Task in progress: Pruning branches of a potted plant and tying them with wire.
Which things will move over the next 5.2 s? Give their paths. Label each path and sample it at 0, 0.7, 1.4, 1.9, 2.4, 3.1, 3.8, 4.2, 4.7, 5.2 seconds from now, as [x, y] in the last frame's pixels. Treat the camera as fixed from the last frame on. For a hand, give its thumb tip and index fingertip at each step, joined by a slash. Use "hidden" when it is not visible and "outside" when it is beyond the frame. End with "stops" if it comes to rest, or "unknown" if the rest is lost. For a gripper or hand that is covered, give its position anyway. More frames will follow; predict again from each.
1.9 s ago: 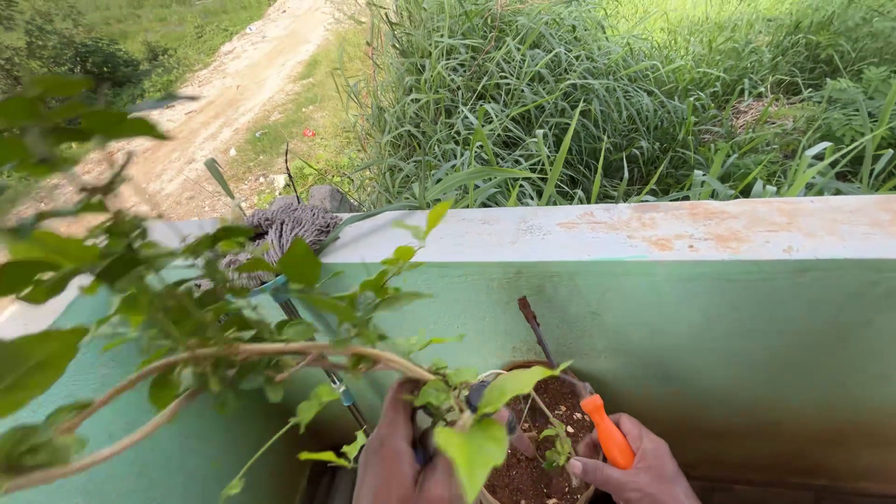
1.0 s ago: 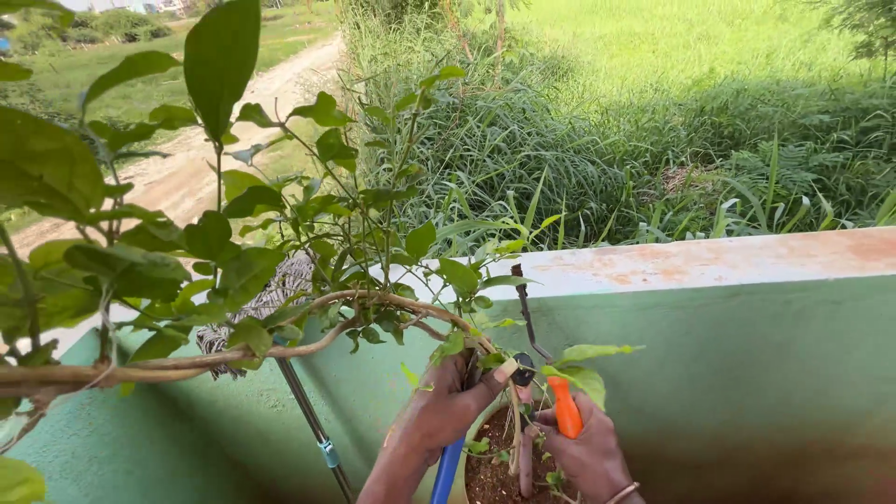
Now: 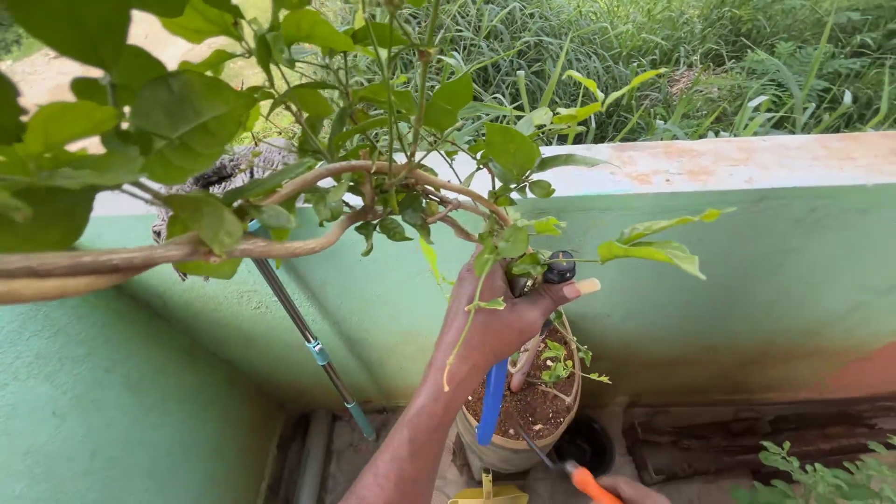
orange-handled digging tool: [574, 472] [492, 431] [503, 447] [487, 420] [461, 412] [469, 403] [476, 394] [508, 460] [486, 411] [520, 443]
blue-handled pruning shears: [496, 378] [463, 390] [469, 388] [454, 377] [425, 370] [425, 375] [434, 365] stops
left hand: [590, 288]/[546, 256] [565, 308]/[541, 293] [568, 318]/[542, 300] [551, 322]/[520, 304] [533, 316]/[516, 294] [513, 344]/[515, 297] [530, 321]/[514, 303] [542, 322]/[527, 294] [535, 331]/[530, 297] [543, 309]/[522, 294]
right hand: [574, 471]/[573, 455] [491, 440]/[489, 430] [507, 459]/[511, 444] [487, 429]/[492, 421] [450, 411]/[450, 411] [466, 386]/[454, 394] [474, 400]/[465, 410] [502, 471]/[497, 476] [482, 419]/[487, 421] [521, 460]/[523, 450]

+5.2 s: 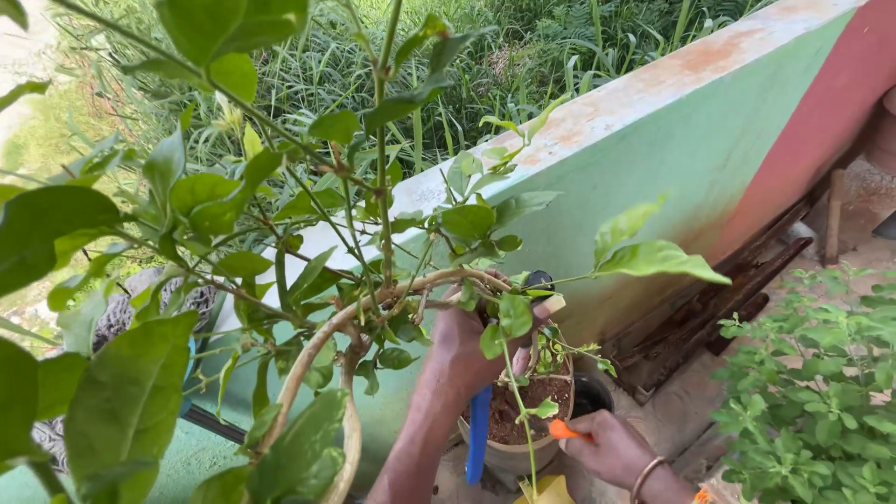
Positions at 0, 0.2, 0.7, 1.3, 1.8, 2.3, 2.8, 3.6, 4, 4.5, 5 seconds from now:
orange-handled digging tool: [556, 428] [545, 437] [522, 442] [560, 415] [545, 434] [548, 414] [542, 417] [563, 403] [568, 387] [572, 412] [578, 395]
left hand: [549, 308]/[521, 303] [549, 311]/[519, 303] [552, 320]/[518, 291] [539, 309]/[509, 285] [552, 308]/[530, 299] [545, 307]/[517, 291] [541, 313]/[526, 289] [545, 318]/[512, 296] [548, 311]/[517, 289] [540, 311]/[514, 286] [550, 313]/[516, 295]
right hand: [565, 443]/[561, 433] [548, 440]/[560, 442] [530, 461]/[525, 448] [561, 422]/[576, 420] [548, 441]/[551, 438] [559, 425]/[557, 417] [552, 416]/[565, 413] [578, 414]/[568, 403] [571, 389]/[579, 380] [591, 420]/[581, 406] [593, 396]/[590, 382]

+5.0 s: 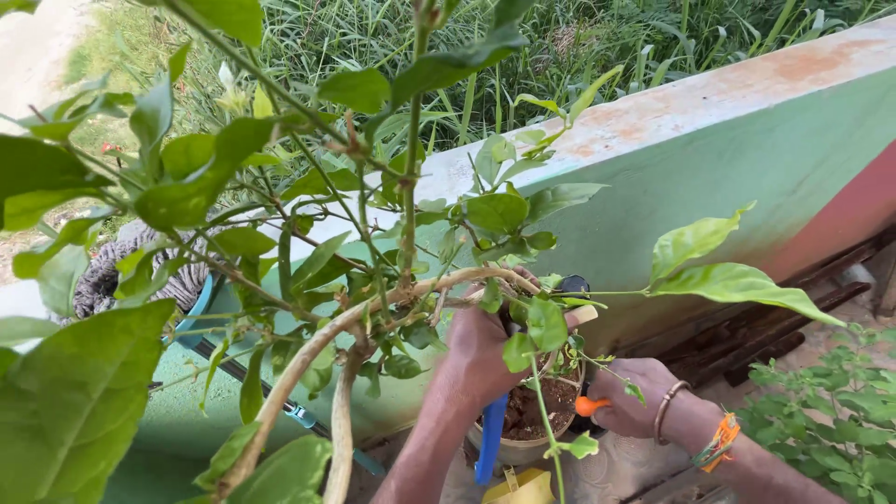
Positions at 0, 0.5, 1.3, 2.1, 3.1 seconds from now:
orange-handled digging tool: [584, 406] [555, 419] [580, 411] [549, 441] [565, 413]
blue-handled pruning shears: [494, 420] [493, 424] [495, 412] [492, 419] [473, 408]
left hand: [575, 325]/[541, 298] [564, 324]/[543, 301] [571, 309]/[540, 288] [571, 325]/[549, 324] [544, 319]/[517, 283]
right hand: [600, 411]/[599, 395] [570, 413]/[574, 406] [595, 430]/[587, 414] [553, 451]/[559, 459] [564, 422]/[568, 419]

